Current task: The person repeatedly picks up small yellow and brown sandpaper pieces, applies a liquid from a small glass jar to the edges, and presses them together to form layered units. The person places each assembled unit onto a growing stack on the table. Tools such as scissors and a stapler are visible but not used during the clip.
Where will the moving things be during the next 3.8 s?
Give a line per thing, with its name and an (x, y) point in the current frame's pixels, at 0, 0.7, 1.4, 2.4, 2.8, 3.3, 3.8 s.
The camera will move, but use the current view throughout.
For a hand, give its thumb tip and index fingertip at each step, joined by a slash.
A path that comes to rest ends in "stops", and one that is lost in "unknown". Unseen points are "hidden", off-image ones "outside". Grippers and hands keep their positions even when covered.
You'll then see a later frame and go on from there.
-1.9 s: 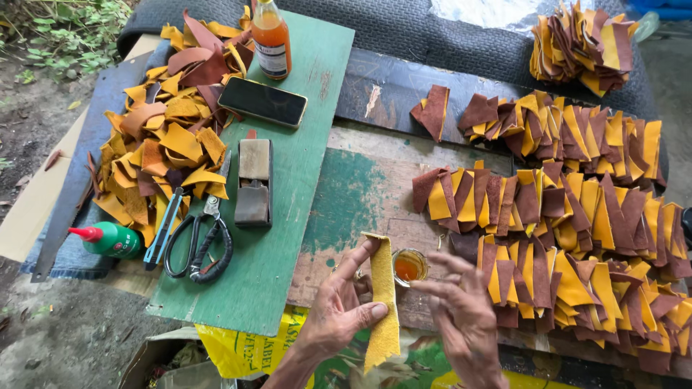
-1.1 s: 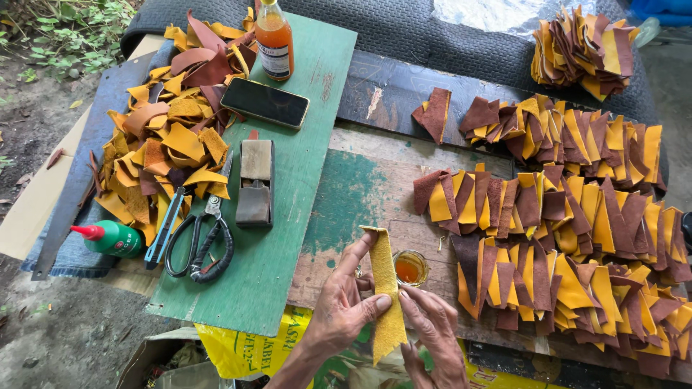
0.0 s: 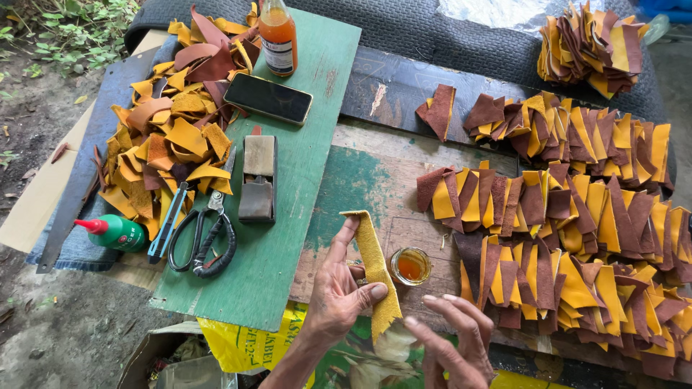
yellow leather strip: (375, 274) (383, 282) (385, 278) (414, 313) (428, 170) (447, 118) (445, 123)
left hand: (386, 288)/(352, 219) (389, 298)/(369, 223) (393, 295)/(372, 221) (406, 348)/(421, 258) (429, 169)/(434, 123) (450, 113)/(460, 77) (442, 116)/(454, 84)
right hand: (424, 332)/(410, 314) (412, 335)/(397, 306) (418, 339)/(403, 314) (447, 281)/(430, 257) (520, 277)/(538, 237) (506, 286)/(525, 260) (496, 281)/(517, 258)

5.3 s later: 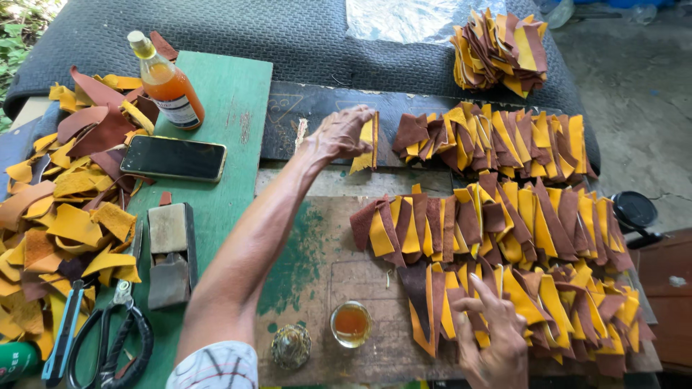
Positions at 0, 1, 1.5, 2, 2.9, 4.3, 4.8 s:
dark brown triangular leather piece: (414, 286) (414, 286) (358, 354) (335, 366) (351, 362) (446, 303) (423, 342)
left hand: (370, 149)/(374, 109) (330, 339)/(332, 303) outside/(329, 376) outside/(308, 364) outside/(315, 350) (435, 363)/(434, 357) outside/(391, 384)
right hand: (462, 317)/(477, 278) (425, 324)/(469, 269) outside/(404, 341) (363, 357)/(342, 342) (417, 319)/(392, 301) (443, 299)/(466, 248) (419, 356)/(483, 307)

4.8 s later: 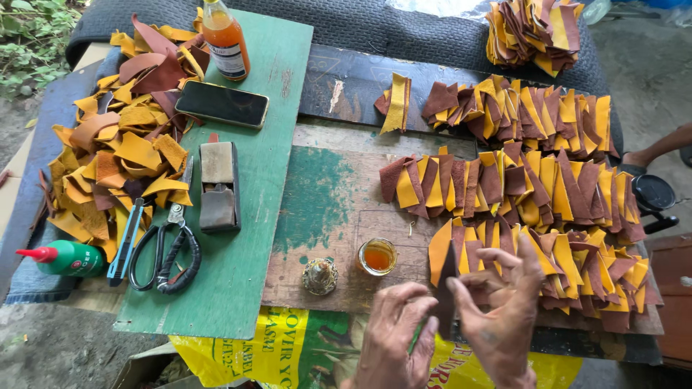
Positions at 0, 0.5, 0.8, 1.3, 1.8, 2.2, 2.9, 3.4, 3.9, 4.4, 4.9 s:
dark brown triangular leather piece: (444, 294) (412, 318) (399, 335) (359, 350) (270, 354) (250, 351) (242, 343) (239, 332) (226, 316) (218, 309) (213, 302)
left hand: (430, 326)/(429, 301) (408, 332)/(407, 298) (389, 343)/(395, 308) (352, 357)/(358, 294) (252, 367)/(263, 297) (234, 365)/(245, 293) (232, 353)/(242, 286) (234, 337)/(237, 278) (229, 322)/(222, 266) (228, 319)/(209, 259) (229, 309)/(199, 258)
right hand: (451, 286)/(517, 239) (419, 320)/(479, 269) (437, 322)/(466, 289) (374, 313)/(379, 273) (282, 314)/(281, 272) (269, 311)/(265, 273) (264, 320)/(261, 276) (269, 333)/(270, 288) (264, 344)/(259, 303) (256, 354)/(250, 311) (258, 354)/(256, 320)

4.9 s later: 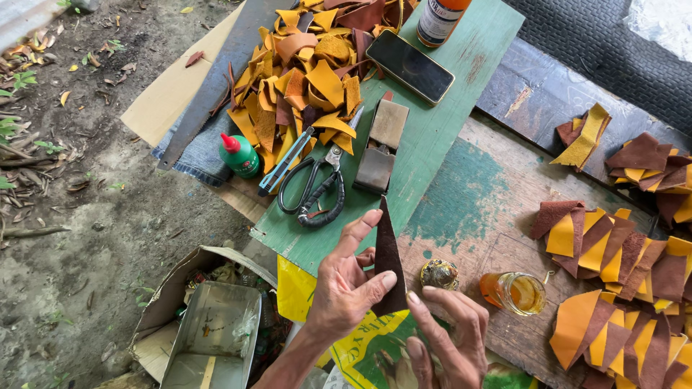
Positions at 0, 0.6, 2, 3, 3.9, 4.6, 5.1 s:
dark brown triangular leather piece: (388, 266) (406, 294) (572, 148) (565, 141) stops
orange pointed leather piece: (573, 324) (573, 324) (573, 324) (573, 324) (573, 324) (606, 323) (655, 259)
left hand: (394, 278)/(377, 215) (406, 307)/(409, 237) (581, 143)/(606, 126) (573, 126)/(590, 123) (594, 291)/(588, 295) (632, 311)/(633, 302) (612, 264)/(612, 249)
right hand: (410, 336)/(414, 301) (438, 330)/(424, 280) (627, 383)/(663, 363) (569, 349)/(637, 310) (612, 358)/(673, 323) (614, 363)/(677, 328) (638, 358)/(669, 325)

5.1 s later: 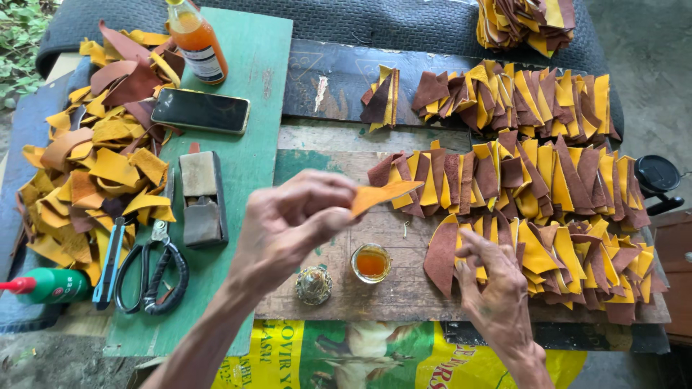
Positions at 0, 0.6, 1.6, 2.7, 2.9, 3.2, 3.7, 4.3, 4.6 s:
orange pointed leather piece: (381, 196) (302, 291) (348, 331) (348, 312) (349, 311) (338, 298) (335, 287) (326, 276) (326, 270)
left hand: (344, 219)/(349, 204) (293, 326)/(295, 285) (334, 348)/(347, 288) (344, 326)/(342, 267) (348, 331)/(342, 268) (342, 322)/(328, 254) (344, 315)/(320, 247) (336, 300)/(307, 239) (336, 296)/(302, 233)
right hand: (462, 263)/(465, 226) (388, 278)/(369, 276) (363, 315)/(372, 272) (368, 350)/(359, 301) (371, 346)/(363, 298) (388, 355)/(381, 304) (357, 364)/(356, 315) (360, 357)/(365, 321) (373, 356)/(368, 307)

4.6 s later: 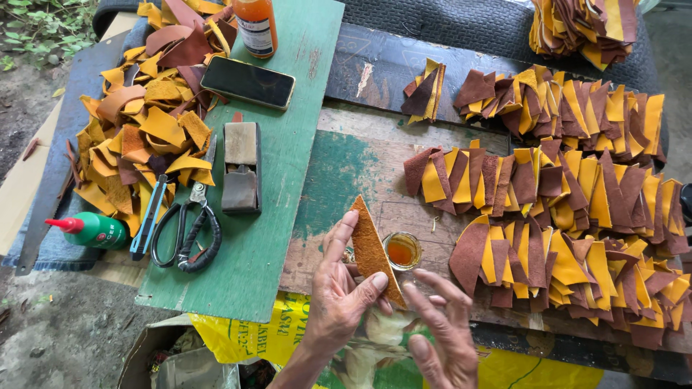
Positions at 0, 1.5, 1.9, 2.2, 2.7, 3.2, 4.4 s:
orange pointed leather piece: (372, 251) (429, 95) (425, 77) (422, 82) (421, 84) (427, 87) (431, 100)
left hand: (383, 276)/(351, 212) (416, 92)/(437, 69) (415, 82)/(432, 62) (410, 84)/(427, 70) (412, 84)/(430, 69) (420, 89)/(433, 69) (424, 98)/(431, 84)
right hand: (417, 339)/(413, 291) (475, 309)/(480, 280) (476, 309)/(480, 279) (476, 312)/(480, 282) (479, 312)/(482, 284) (478, 304)/(486, 277) (481, 304)/(490, 279)

